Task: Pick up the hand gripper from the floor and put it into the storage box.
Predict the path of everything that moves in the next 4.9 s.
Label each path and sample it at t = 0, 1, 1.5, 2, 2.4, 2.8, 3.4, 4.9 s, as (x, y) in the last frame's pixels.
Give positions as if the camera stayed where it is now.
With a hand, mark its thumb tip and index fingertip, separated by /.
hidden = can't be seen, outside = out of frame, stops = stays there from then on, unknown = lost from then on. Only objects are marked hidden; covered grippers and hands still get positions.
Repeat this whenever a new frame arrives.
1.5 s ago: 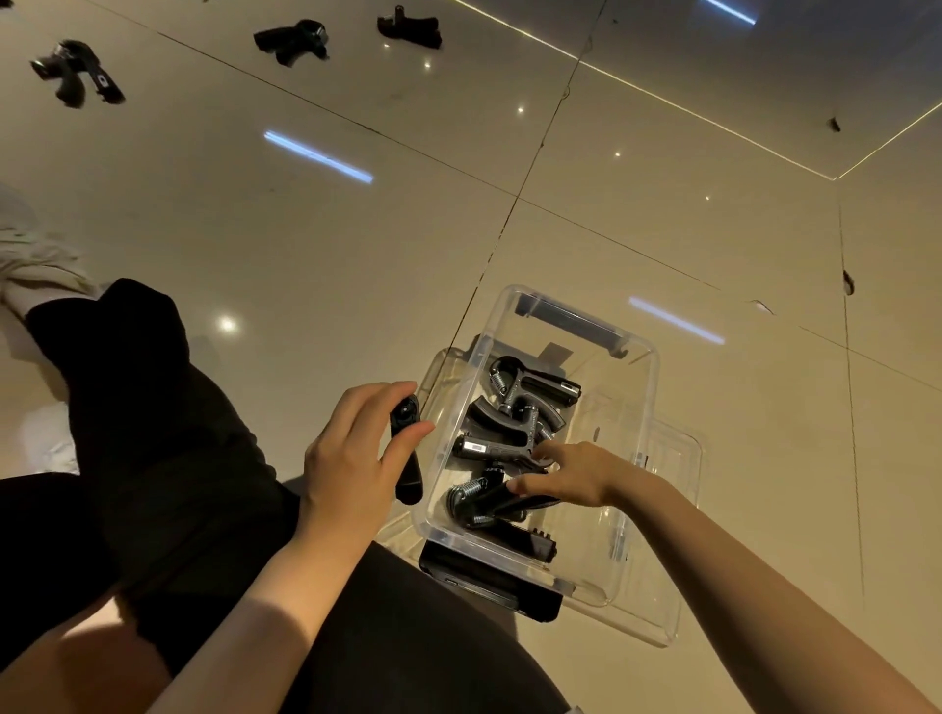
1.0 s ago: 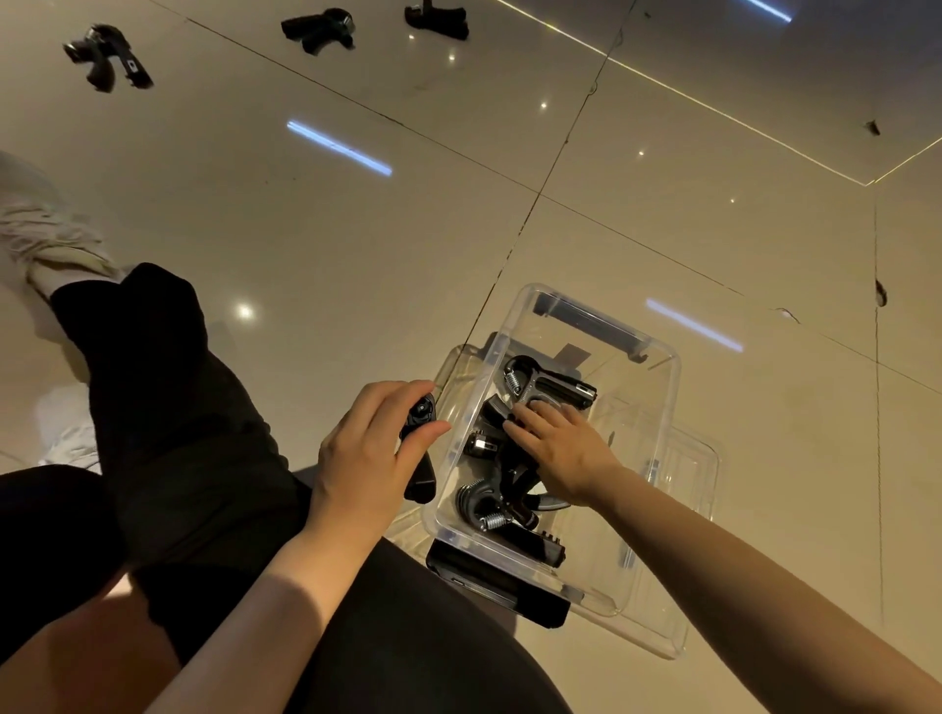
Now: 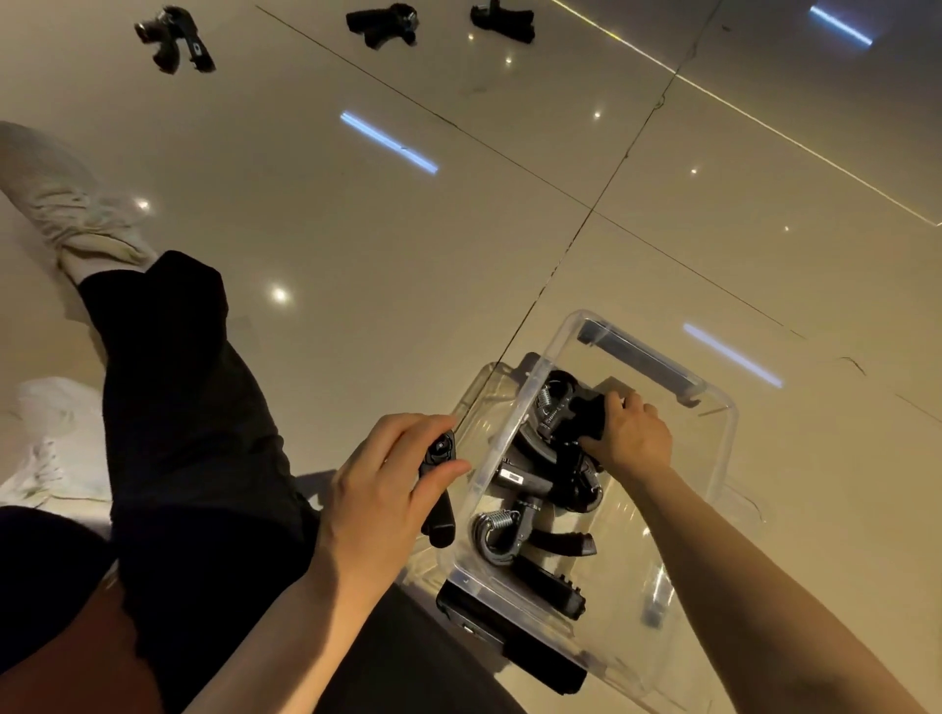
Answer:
black hand gripper: (571, 427) (576, 418) (590, 430) stops
black hand gripper: (439, 489) (435, 501) (414, 495) (579, 585) (641, 566) (569, 512) (547, 561) (535, 562)
left hand: (465, 460)/(452, 419) (454, 467)/(435, 426) (387, 453)/(361, 420) (441, 503)/(446, 499) (507, 541)/(483, 468) (527, 558)/(501, 471) (511, 544)/(501, 476) (512, 536)/(489, 459)
right hand: (581, 435)/(610, 397) (596, 465)/(606, 403) (521, 493)/(536, 411) (617, 528)/(638, 502) (646, 485)/(672, 479) (570, 494)/(593, 508) (535, 497)/(574, 520) (531, 571)/(547, 491)

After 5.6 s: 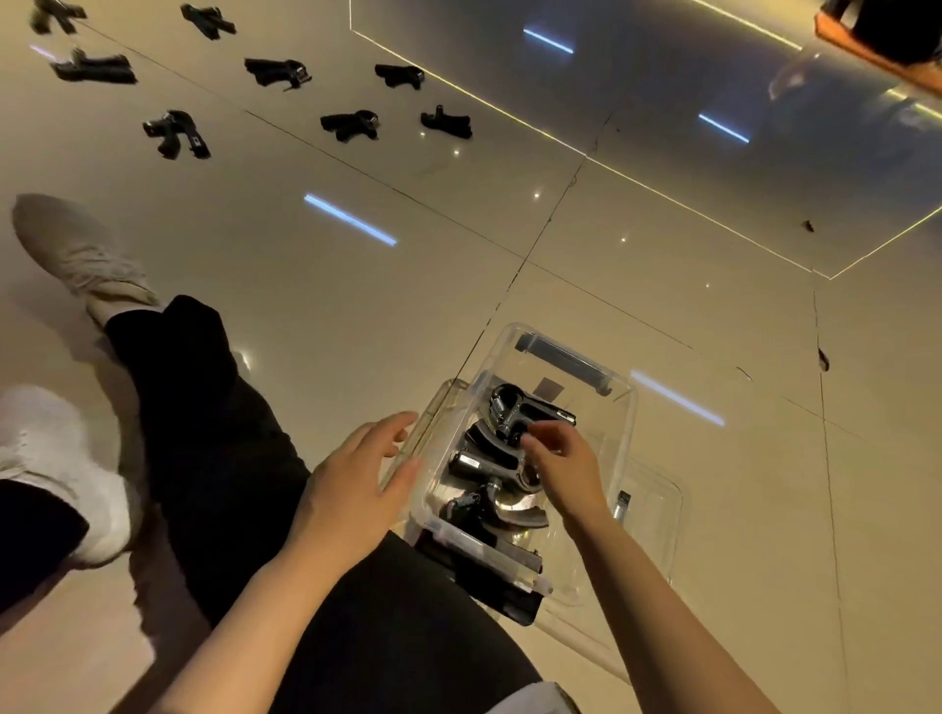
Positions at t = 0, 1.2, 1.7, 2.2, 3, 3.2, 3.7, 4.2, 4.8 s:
black hand gripper: hidden hidden outside outside outside outside outside (43, 148) (36, 163)
left hand: (418, 452)/(417, 403) outside outside outside outside outside (5, 134)/(1, 131) (16, 138)/(35, 115) (5, 149)/outside
right hand: (522, 436)/(524, 422) outside outside outside (147, 134)/(178, 116) (160, 141)/(185, 125) (165, 144)/(185, 129) (164, 144)/(185, 131) (145, 144)/(194, 129)

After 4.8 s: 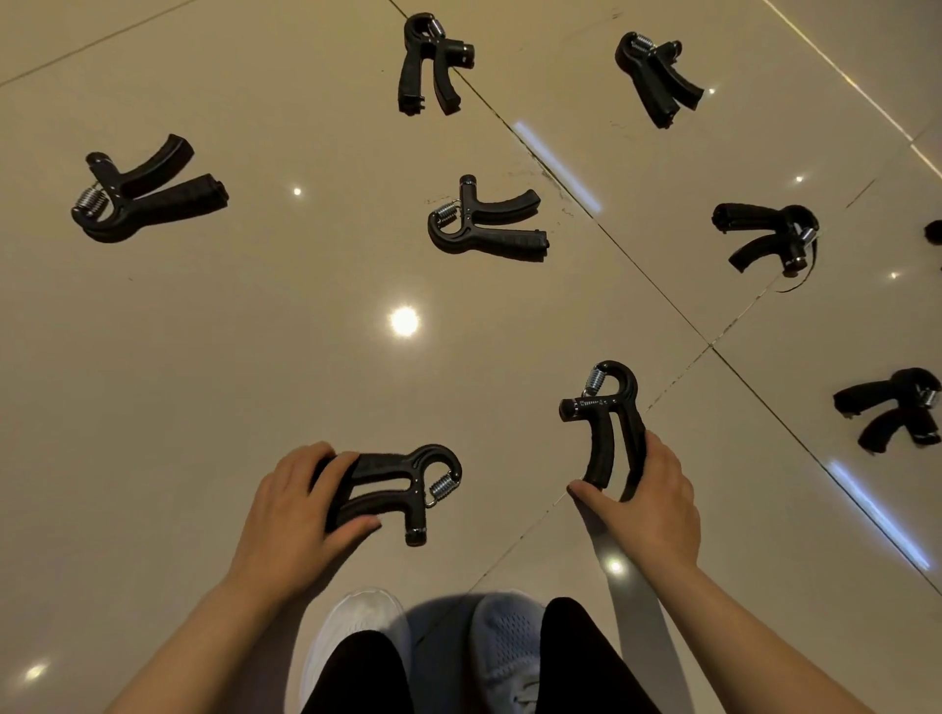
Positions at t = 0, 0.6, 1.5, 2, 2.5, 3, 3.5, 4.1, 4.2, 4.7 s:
black hand gripper: (608, 421) (620, 424) hidden hidden hidden outside outside outside outside outside
black hand gripper: (397, 489) (413, 504) hidden hidden hidden hidden hidden hidden hidden hidden
left hand: (375, 517)/(351, 459) (406, 564)/(380, 474) unknown
right hand: (572, 481)/(648, 434) (595, 474)/(671, 431) unknown

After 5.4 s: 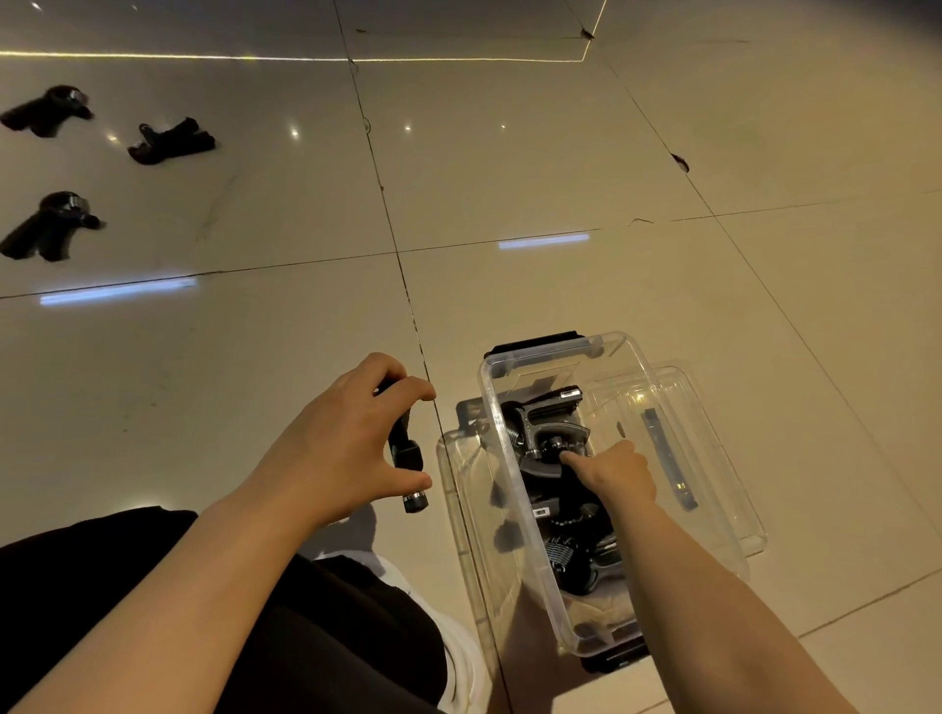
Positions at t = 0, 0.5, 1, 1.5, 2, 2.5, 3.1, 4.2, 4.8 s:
black hand gripper: (403, 446) (405, 449) (401, 442) (485, 454) (508, 492) (552, 426) (556, 467) (543, 424) (551, 437)
left hand: (437, 479)/(442, 387) (434, 482)/(441, 391) (429, 476)/(426, 384) (530, 482)/(470, 374) (560, 517)/(493, 378) (568, 551)/(504, 383) (548, 564)/(536, 410) (456, 499)/(420, 417) (382, 511)/(390, 504)
right hand: (566, 451)/(620, 452) (553, 454)/(576, 435) (560, 454)/(579, 434) (543, 482)/(542, 458) (520, 502)/(502, 435) (593, 445)/(613, 401) (588, 508)/(615, 395) (577, 433)/(573, 384) (616, 435)/(614, 436)

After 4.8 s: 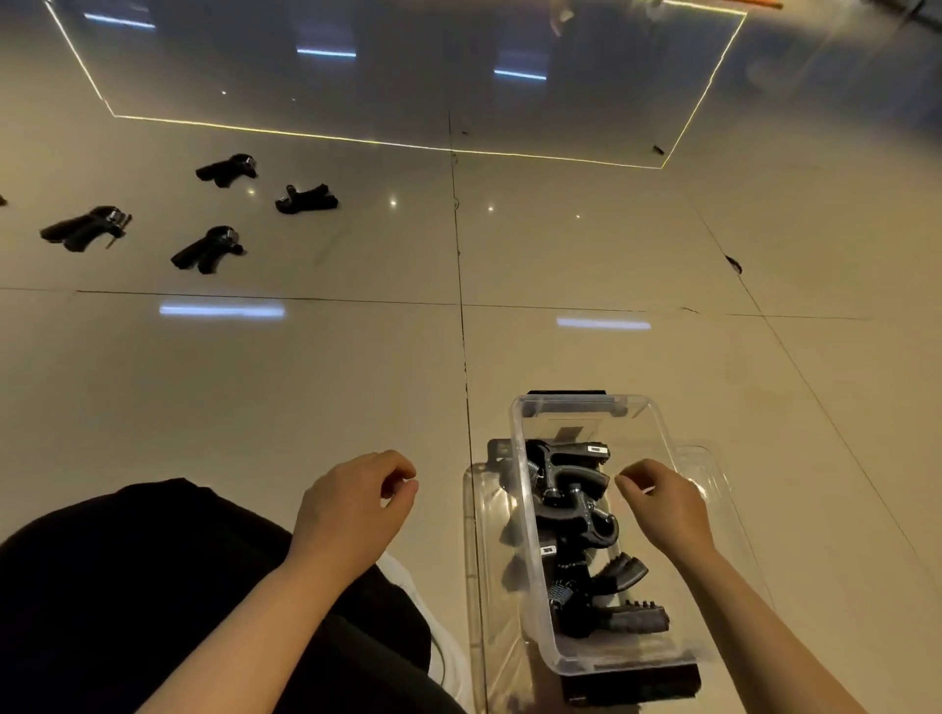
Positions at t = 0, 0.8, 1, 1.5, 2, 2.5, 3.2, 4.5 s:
black hand gripper: (209, 249) (209, 249) (209, 249) (209, 249) (209, 249) (209, 249) (221, 245) (212, 227)
black hand gripper: (306, 199) (306, 199) (306, 199) (306, 199) (306, 199) (306, 199) (300, 199) (296, 254)
left hand: (412, 476)/(419, 473) outside outside outside (144, 106)/(150, 100) (157, 119)/(164, 106) (217, 250)/(213, 234) (206, 230)/(184, 209)
right hand: (619, 475)/(618, 478) (105, 303)/(107, 289) (52, 272)/(53, 255) outside (202, 120)/(213, 111) (233, 136)/(238, 131) (315, 197)/(300, 184) (310, 248)/(300, 226)

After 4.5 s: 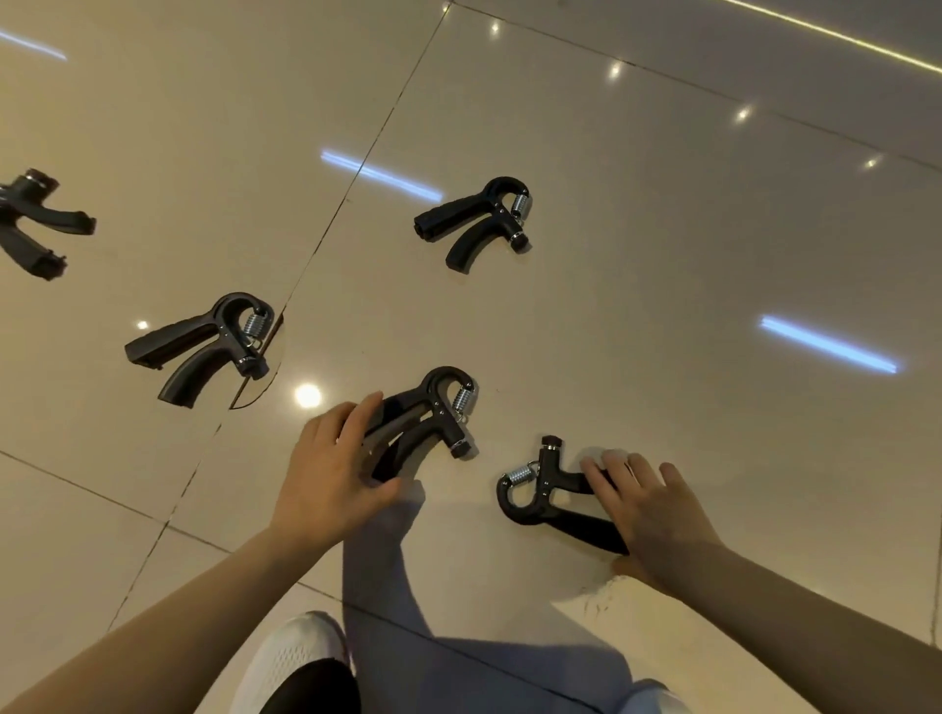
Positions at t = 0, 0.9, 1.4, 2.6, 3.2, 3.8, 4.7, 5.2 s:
black hand gripper: (421, 420) (401, 694) (400, 702) hidden hidden hidden hidden hidden
black hand gripper: (559, 498) (518, 686) (510, 713) hidden hidden hidden outside outside
left hand: (412, 478)/(377, 392) outside/(408, 662) outside/(407, 658) unknown
right hand: (608, 557)/(593, 456) outside/(508, 645) outside/(487, 666) unknown

